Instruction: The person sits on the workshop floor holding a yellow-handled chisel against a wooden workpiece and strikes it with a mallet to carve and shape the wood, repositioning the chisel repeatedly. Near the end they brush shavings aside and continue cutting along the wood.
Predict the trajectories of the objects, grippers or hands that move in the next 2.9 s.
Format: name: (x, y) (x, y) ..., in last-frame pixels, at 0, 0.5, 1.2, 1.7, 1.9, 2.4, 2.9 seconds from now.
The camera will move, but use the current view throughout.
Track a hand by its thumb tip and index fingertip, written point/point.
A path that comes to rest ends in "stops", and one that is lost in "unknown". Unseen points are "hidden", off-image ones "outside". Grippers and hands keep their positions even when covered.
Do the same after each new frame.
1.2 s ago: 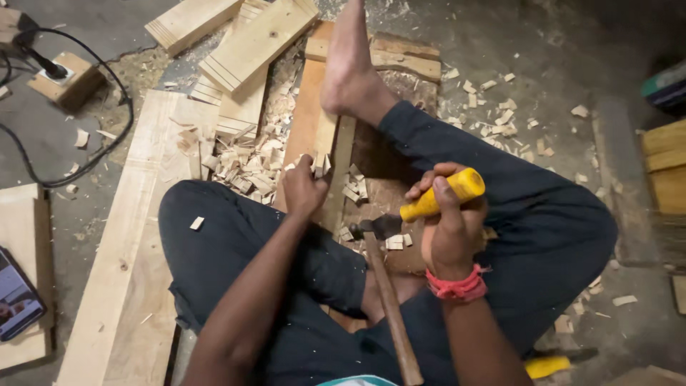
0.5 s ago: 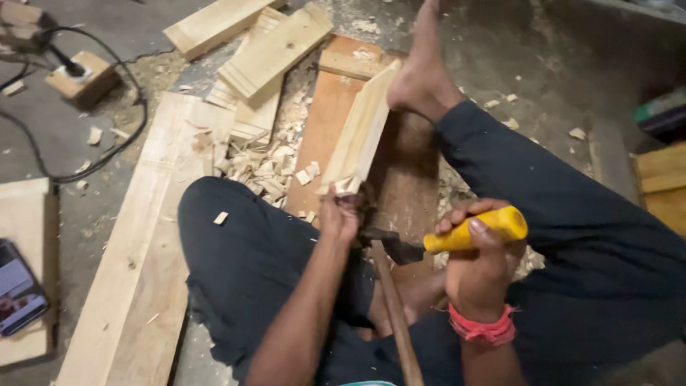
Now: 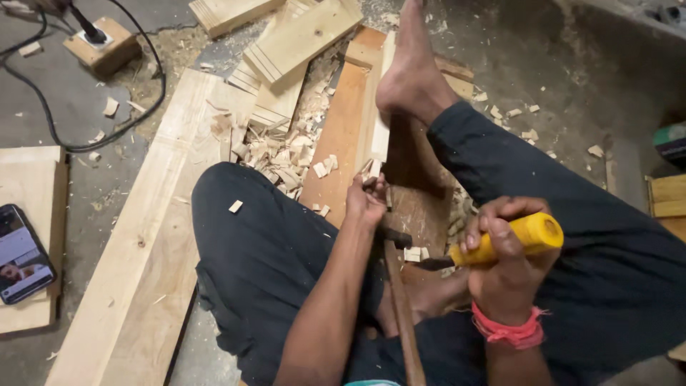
yellow-handled chisel: (491, 247) (476, 200) (446, 142) (459, 164) (455, 154) (391, 140) hidden
pale wooden workpiece with notched end: (378, 116) (379, 116) (358, 110) (374, 114) (375, 110) (369, 106) hidden
left hand: (357, 166)/(373, 166) (360, 173)/(379, 178) (366, 195)/(350, 183) (350, 199)/(346, 182) (353, 196)/(349, 179) (327, 177)/(321, 167) (480, 88)/(475, 24)
right hand: (493, 224)/(504, 214) (480, 179)/(485, 168) (455, 121)/(454, 128) (467, 145)/(465, 144) (462, 133)/(460, 137) (395, 123)/(393, 128) (376, 142)/(379, 115)

